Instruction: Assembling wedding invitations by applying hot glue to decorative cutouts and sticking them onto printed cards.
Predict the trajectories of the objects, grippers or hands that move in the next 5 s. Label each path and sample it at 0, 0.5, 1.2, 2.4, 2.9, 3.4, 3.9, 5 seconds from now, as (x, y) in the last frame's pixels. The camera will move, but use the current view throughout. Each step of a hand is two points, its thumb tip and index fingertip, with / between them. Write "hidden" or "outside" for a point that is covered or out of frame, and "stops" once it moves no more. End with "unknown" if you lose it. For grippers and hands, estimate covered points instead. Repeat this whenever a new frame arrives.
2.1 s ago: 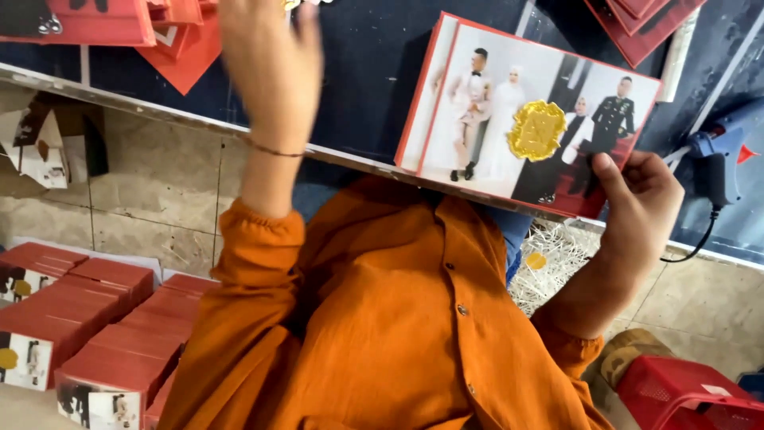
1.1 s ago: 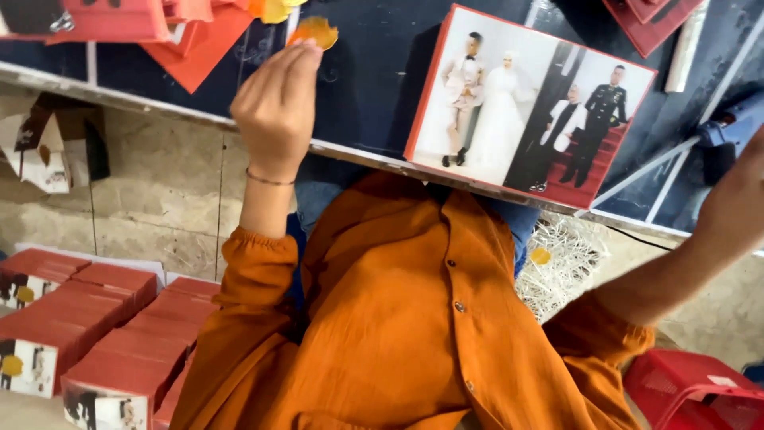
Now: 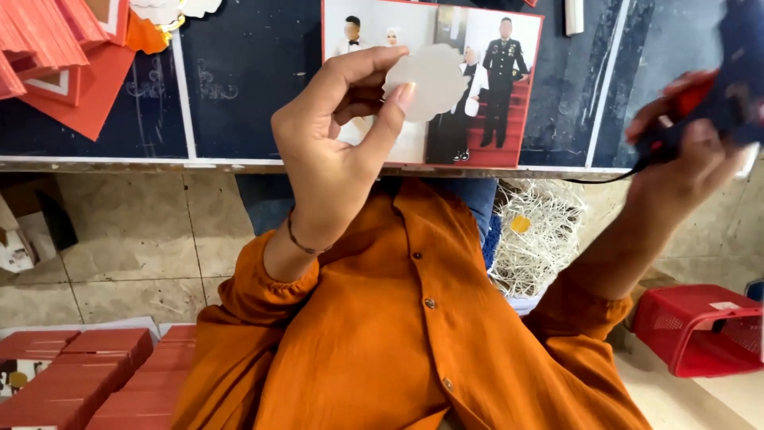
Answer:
gold scalloped seal cutout with white back: (426, 82) (431, 95) (428, 88) (402, 76) (398, 70) (425, 86) (416, 75) (285, 23)
blue hot glue gun: (731, 84) (542, 169) (529, 167) (520, 148) (523, 165) (531, 154) (520, 151) (632, 21)
left hand: (408, 89)/(398, 57) (415, 100)/(408, 72) (411, 97)/(403, 68) (383, 86)/(372, 54) (377, 80)/(363, 46) (404, 91)/(397, 61) (397, 84)/(390, 53) (270, 29)/(255, 17)
right hand: (694, 116)/(683, 85) (519, 190)/(530, 164) (505, 190)/(533, 169) (494, 170)/(530, 163) (502, 184)/(527, 169) (503, 176)/(537, 163) (492, 165)/(529, 167) (611, 71)/(643, 56)

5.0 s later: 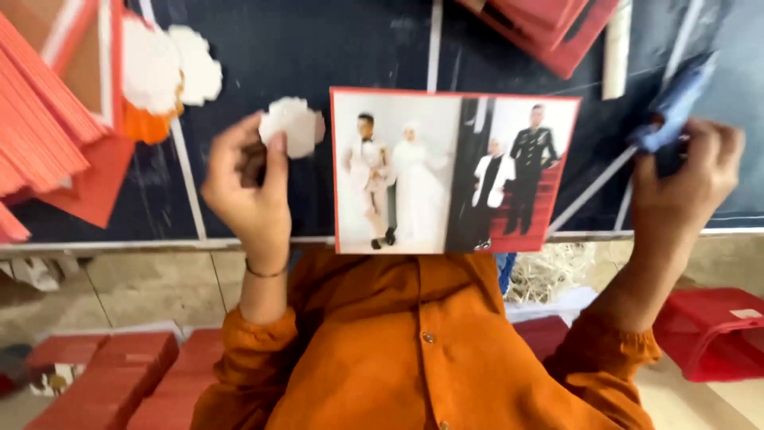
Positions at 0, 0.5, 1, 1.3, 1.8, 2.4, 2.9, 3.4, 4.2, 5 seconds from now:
gold scalloped seal cutout with white back: (292, 127) (256, 139) (406, 205) (451, 177) (464, 183) (457, 198) (453, 198) stops
blue hot glue gun: (672, 107) (664, 142) stops
left hand: (277, 136)/(261, 123) (242, 156)/(227, 149) (384, 237)/(344, 215) (424, 256)/(394, 233) (427, 204)/(417, 192) (425, 200)/(413, 212) (424, 200)/(410, 215) stops
right hand: (644, 142)/(682, 132) (663, 165)/(724, 126) (390, 266)/(424, 247) (475, 210)/(486, 219) (488, 193)/(489, 192) (475, 200)/(488, 211) (471, 199)/(484, 212) (468, 198)/(484, 215) (465, 198)/(486, 220) (465, 200)/(499, 214)

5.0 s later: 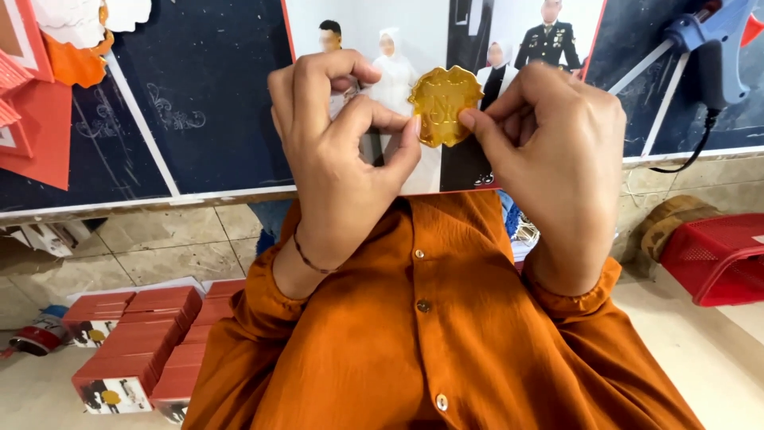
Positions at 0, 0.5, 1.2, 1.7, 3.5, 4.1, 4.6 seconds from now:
wedding photo card with red border: (444, 86) (444, 86) (449, 90) (452, 103) hidden hidden hidden
gold scalloped seal cutout with white back: (445, 105) (451, 95) (458, 80) (479, 83) outside stops
left hand: (412, 108)/(391, 136) (515, 62)/outside (328, 121)/(243, 67) (334, 165)/(290, 105) unknown
right hand: (466, 113)/(506, 125) (560, 116)/(546, 121) (573, 113)/(586, 84) (574, 119)/(618, 91) (492, 46)/(487, 26) (485, 42)/(476, 31) (481, 39)/(475, 35)

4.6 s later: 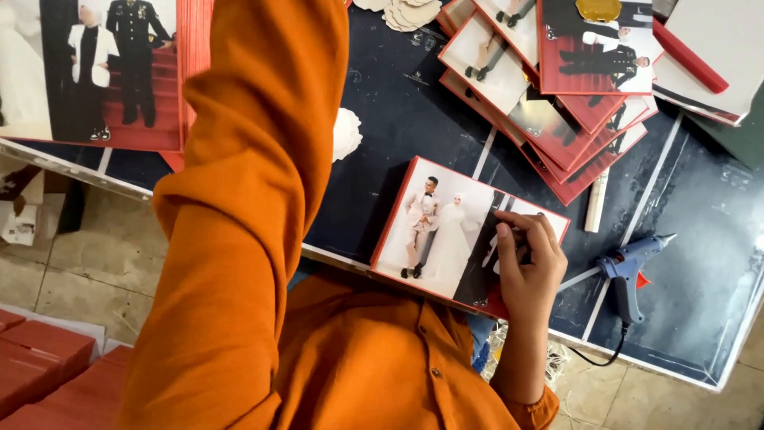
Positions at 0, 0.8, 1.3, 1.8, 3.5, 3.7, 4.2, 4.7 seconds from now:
gold scalloped seal cutout with white back: hidden hidden hidden hidden hidden (373, 68) (409, 201) (480, 269)
right hand: (504, 223)/(500, 220) (503, 222)/(499, 220) (503, 226)/(500, 222) (499, 229)/(495, 221) (500, 232)/(494, 225) (500, 228)/(493, 221) (497, 255)/(494, 236) (495, 284)/(499, 285)

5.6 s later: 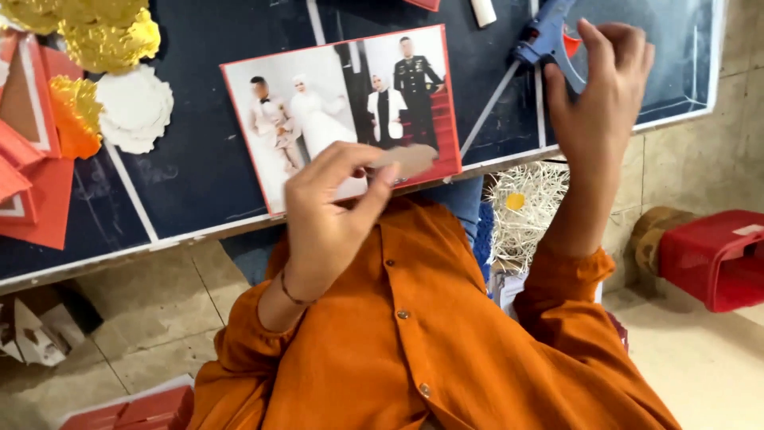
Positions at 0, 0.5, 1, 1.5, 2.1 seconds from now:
blue hot glue gun: (548, 26) (587, 34) (560, 53) (543, 57) (518, 55)
gold scalloped seal cutout with white back: (403, 161) (527, 157) (530, 179) (517, 192) (497, 186)
left hand: (394, 167)/(389, 168) (520, 159)/(513, 153) (521, 178)/(510, 175) (507, 191)/(496, 182) (485, 190)/(479, 186)
right hand: (548, 66)/(573, 28) (569, 83)/(588, 52) (541, 101)/(570, 59) (526, 102)/(553, 60) (504, 89)/(521, 60)

